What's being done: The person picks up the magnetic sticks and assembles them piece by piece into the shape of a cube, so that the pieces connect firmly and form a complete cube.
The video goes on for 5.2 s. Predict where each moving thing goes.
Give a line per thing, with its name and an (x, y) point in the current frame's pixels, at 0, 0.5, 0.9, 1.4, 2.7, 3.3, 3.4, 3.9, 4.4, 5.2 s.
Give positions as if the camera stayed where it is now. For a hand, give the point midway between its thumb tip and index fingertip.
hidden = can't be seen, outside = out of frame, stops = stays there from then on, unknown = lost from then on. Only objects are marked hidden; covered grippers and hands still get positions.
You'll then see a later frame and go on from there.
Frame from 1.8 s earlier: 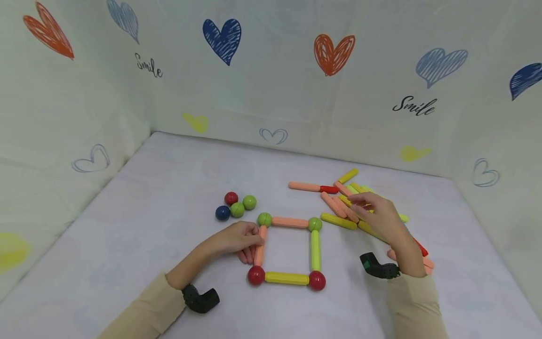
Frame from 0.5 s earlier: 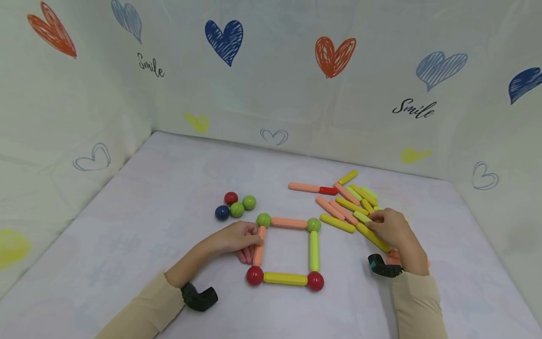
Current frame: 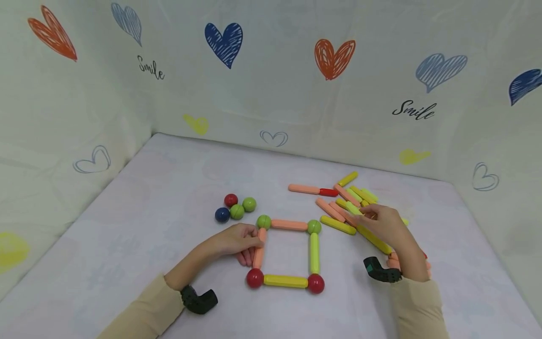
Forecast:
short light green magnetic stick: (354, 209) (319, 214) (281, 231) (276, 231) stops
long yellow magnetic stick: (338, 225) (338, 225) (338, 225) (338, 225) (337, 224) (336, 225) (336, 225) (328, 222) (304, 240) (298, 255)
right hand: (356, 217) (322, 221) (283, 239) (277, 239) (337, 221) (336, 230) (336, 229) (329, 228) (305, 249) (296, 261)

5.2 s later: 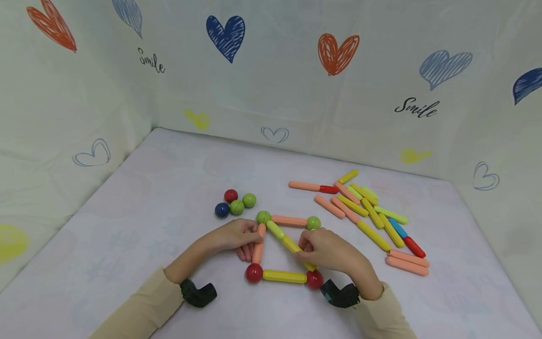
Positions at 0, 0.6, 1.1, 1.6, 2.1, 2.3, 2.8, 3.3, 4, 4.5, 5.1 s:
long pink magnetic stick: (329, 207) (329, 207) (329, 207) (329, 207) (329, 207) (329, 208) (330, 210) (311, 212) (263, 246) stops
left hand: (257, 244) (256, 243) (256, 244) (260, 240) (259, 240) (260, 239) (260, 239) (262, 236) (261, 235) (259, 235) (230, 212)
right hand: (295, 258) (291, 260) (291, 261) (295, 250) (332, 209) (334, 212) (334, 219) (302, 222) (258, 258) stops

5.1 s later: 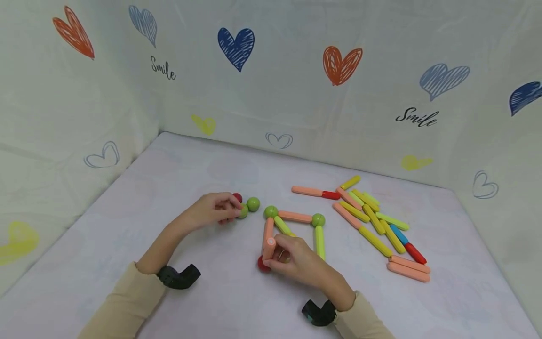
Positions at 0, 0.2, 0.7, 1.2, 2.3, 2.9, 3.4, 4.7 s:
blue magnetic ball: (226, 213) (226, 213) (227, 213) (227, 206) (270, 234) stops
left hand: (236, 214) (223, 208) (222, 215) (223, 208) (265, 236) (269, 241) (271, 240) (268, 247)
right hand: (264, 263) (265, 263) (264, 264) (265, 263) (260, 255) (260, 256) (263, 259) (362, 229)

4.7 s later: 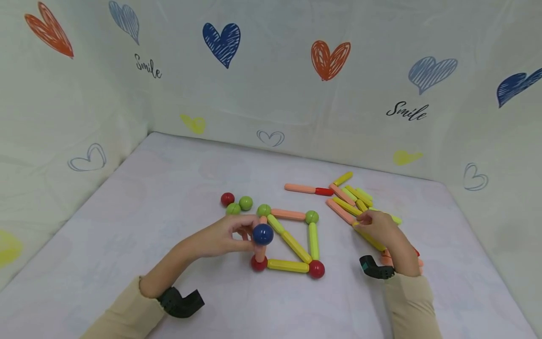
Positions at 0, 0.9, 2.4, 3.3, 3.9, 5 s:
long yellow magnetic stick: (369, 237) (370, 238) (304, 229) (299, 238) stops
green magnetic ball: (233, 210) (233, 210) (233, 210) (233, 210) (233, 211) (238, 220)
left hand: (259, 247) (259, 246) (259, 245) (262, 226) (229, 209) (232, 222)
right hand: (355, 225) (355, 226) (324, 231) (309, 245) stops

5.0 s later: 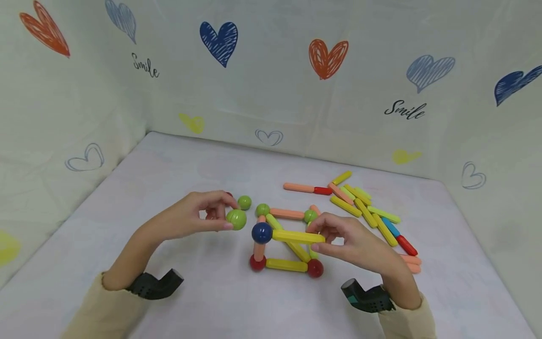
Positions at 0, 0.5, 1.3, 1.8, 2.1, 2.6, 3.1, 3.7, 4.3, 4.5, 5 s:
green magnetic ball: (236, 219) (266, 267) (282, 277) (283, 277) (283, 279) (283, 279) (283, 279) (283, 282) (314, 248) (337, 234) (333, 237)
left hand: (230, 222) (264, 274) (283, 283) (286, 282) (285, 270) (277, 234) stops
right hand: (308, 243) (308, 243) (307, 242) (308, 242) (308, 242) (309, 243) (310, 245) (280, 287) (314, 254) (337, 239) (335, 241)

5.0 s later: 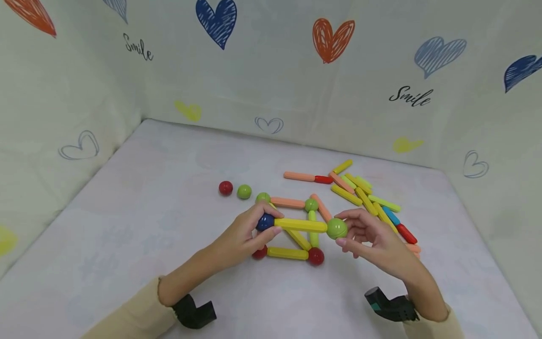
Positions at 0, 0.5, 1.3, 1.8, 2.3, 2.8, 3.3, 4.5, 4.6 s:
long pink magnetic stick: (322, 208) (322, 208) (322, 208) (324, 206) (326, 207) (343, 215) (317, 253) (320, 249) (321, 248)
right hand: (338, 232) (350, 230) (349, 222) (330, 225) (333, 223) (343, 208) (332, 228) (312, 265) (311, 266)

